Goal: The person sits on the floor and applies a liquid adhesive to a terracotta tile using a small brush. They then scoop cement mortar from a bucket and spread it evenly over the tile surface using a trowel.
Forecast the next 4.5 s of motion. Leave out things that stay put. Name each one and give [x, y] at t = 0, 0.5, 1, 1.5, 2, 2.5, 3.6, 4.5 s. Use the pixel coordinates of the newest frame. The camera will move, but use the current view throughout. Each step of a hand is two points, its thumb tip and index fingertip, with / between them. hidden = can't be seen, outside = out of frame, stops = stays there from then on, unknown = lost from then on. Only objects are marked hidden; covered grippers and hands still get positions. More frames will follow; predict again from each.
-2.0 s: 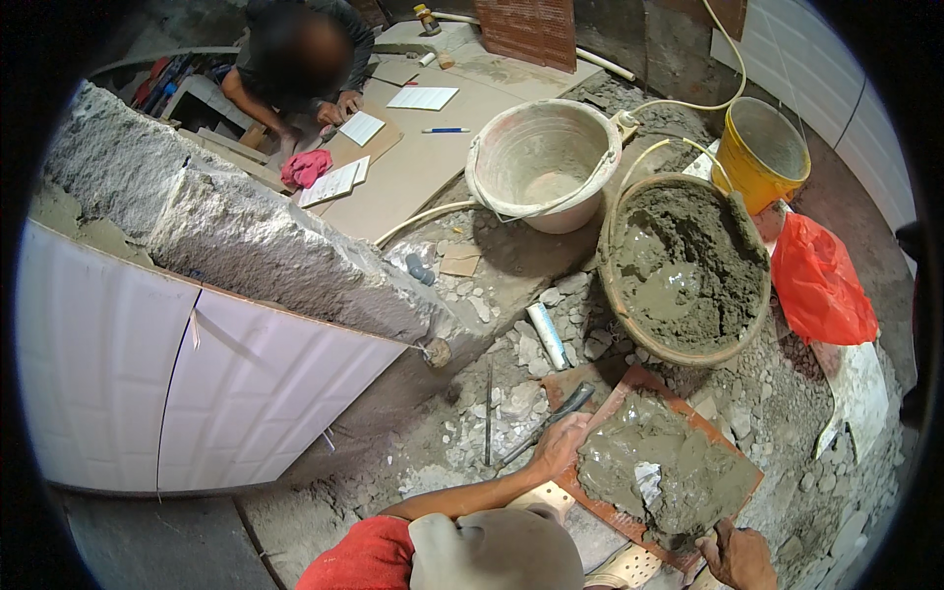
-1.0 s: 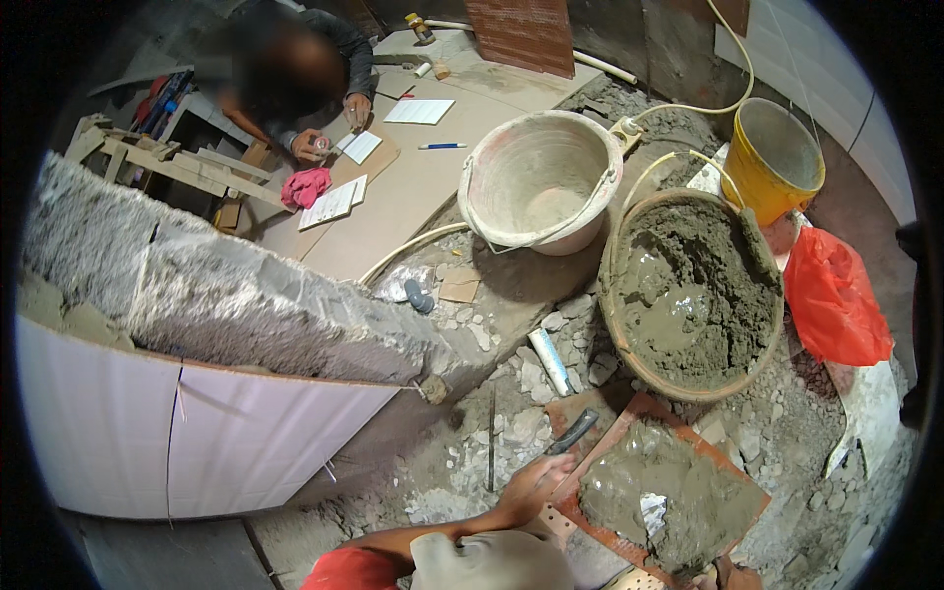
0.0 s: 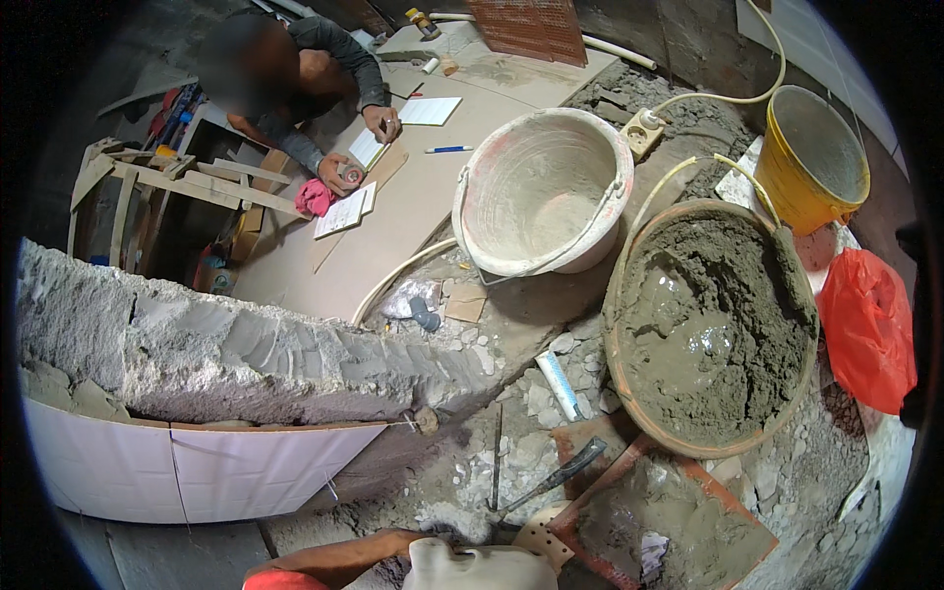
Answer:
left hand: [458, 565]/[478, 561] [443, 566]/[464, 561] [431, 571]/[453, 565] [413, 575]/[454, 565] [427, 578]/[447, 571] [498, 506]/[510, 498] [442, 220]/[402, 214] [382, 186]/[367, 183]

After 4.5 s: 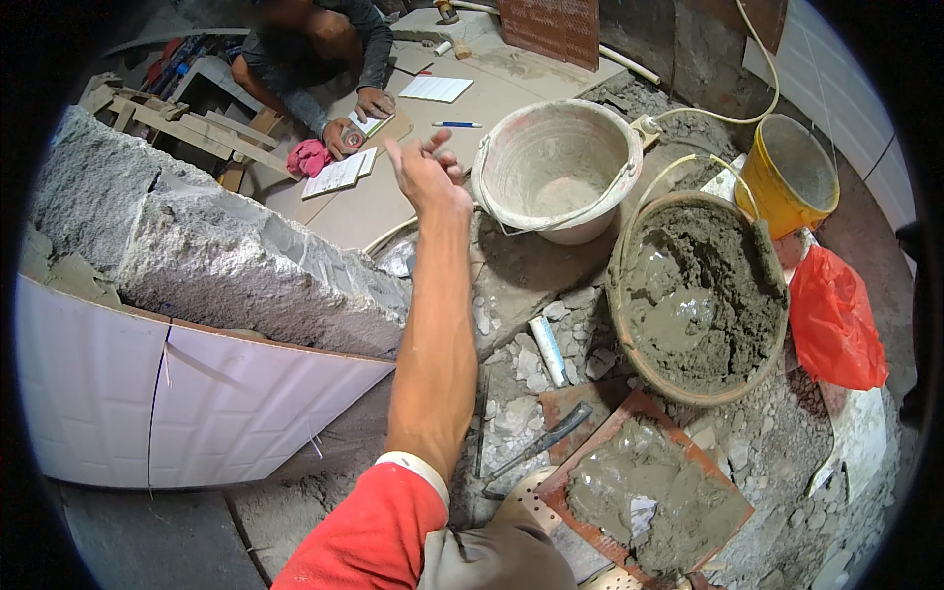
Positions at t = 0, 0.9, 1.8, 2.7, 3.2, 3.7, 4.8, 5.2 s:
left hand: [411, 138]/[387, 136] [561, 445]/[564, 427] [559, 461]/[568, 450] [447, 165]/[414, 163] [443, 167]/[410, 159] [438, 167]/[407, 156] [392, 104]/[354, 98] [523, 293]/[505, 254]

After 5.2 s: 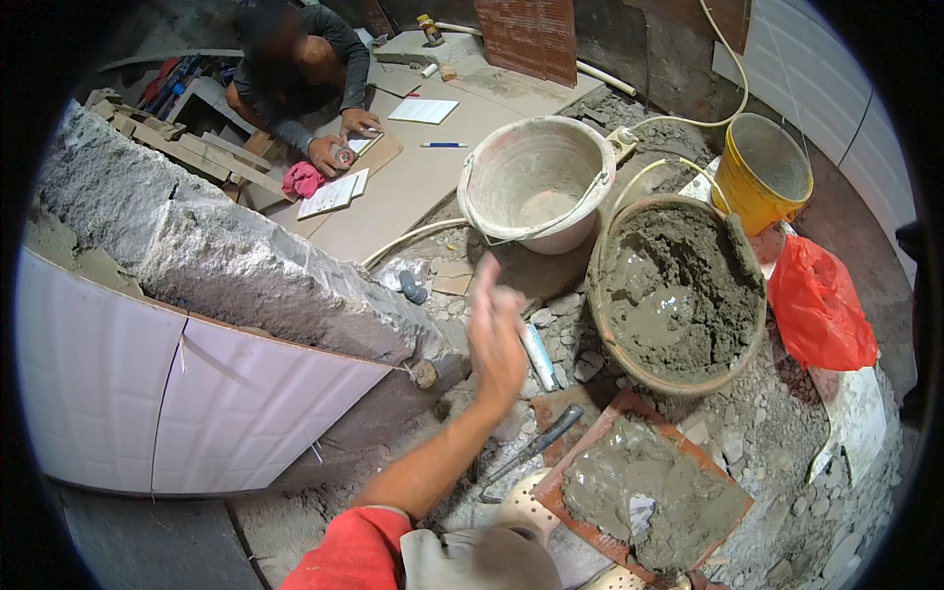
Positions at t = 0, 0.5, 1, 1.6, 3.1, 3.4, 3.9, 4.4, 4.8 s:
wooden-handled steel trowel: [664, 547] [666, 548] [668, 550] [668, 549] [666, 561] [666, 557] [634, 551] [638, 555] [628, 548]
left hand: [508, 298]/[490, 263] [558, 457]/[563, 441] [558, 462]/[566, 447] [559, 459]/[565, 447] [552, 449]/[557, 445] [551, 447]/[557, 445] [556, 448]/[562, 447] [548, 457]/[552, 453] [545, 461]/[549, 454]
right hand: outside/[686, 570] outside/[686, 571] outside/[688, 572] outside/[688, 573] outside outside/[689, 585] [647, 576]/outside [663, 576]/outside [646, 566]/outside

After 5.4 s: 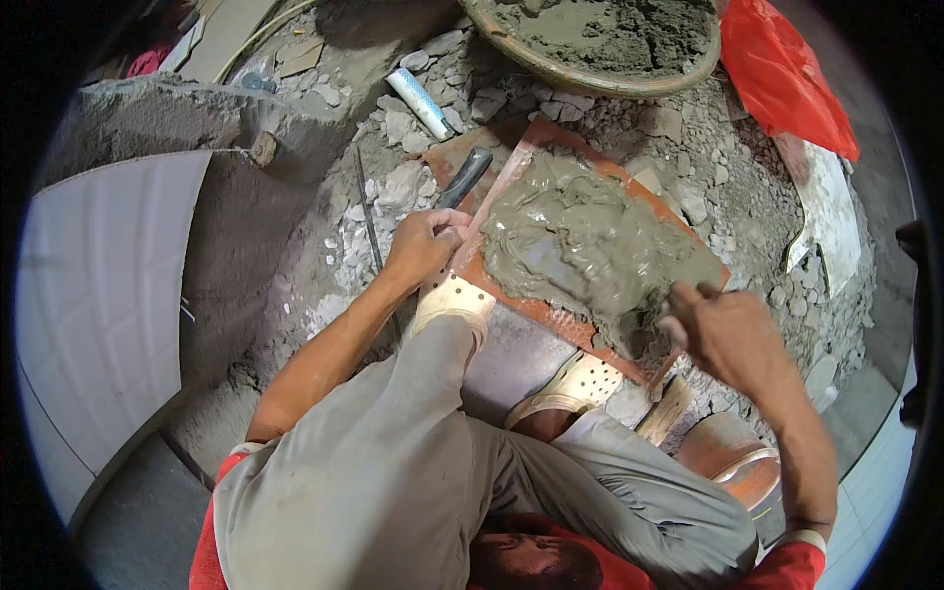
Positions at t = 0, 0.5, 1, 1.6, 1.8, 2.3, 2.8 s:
wooden-handled steel trowel: [619, 289] [616, 220] [567, 227] [594, 235] [603, 267] [652, 323] [684, 325]
right hand: [672, 324]/[687, 306] [660, 206]/[656, 186] [630, 218]/[629, 193] [650, 225]/[678, 243] [656, 269]/[671, 262] [703, 340]/[709, 327] [732, 364]/[746, 361]

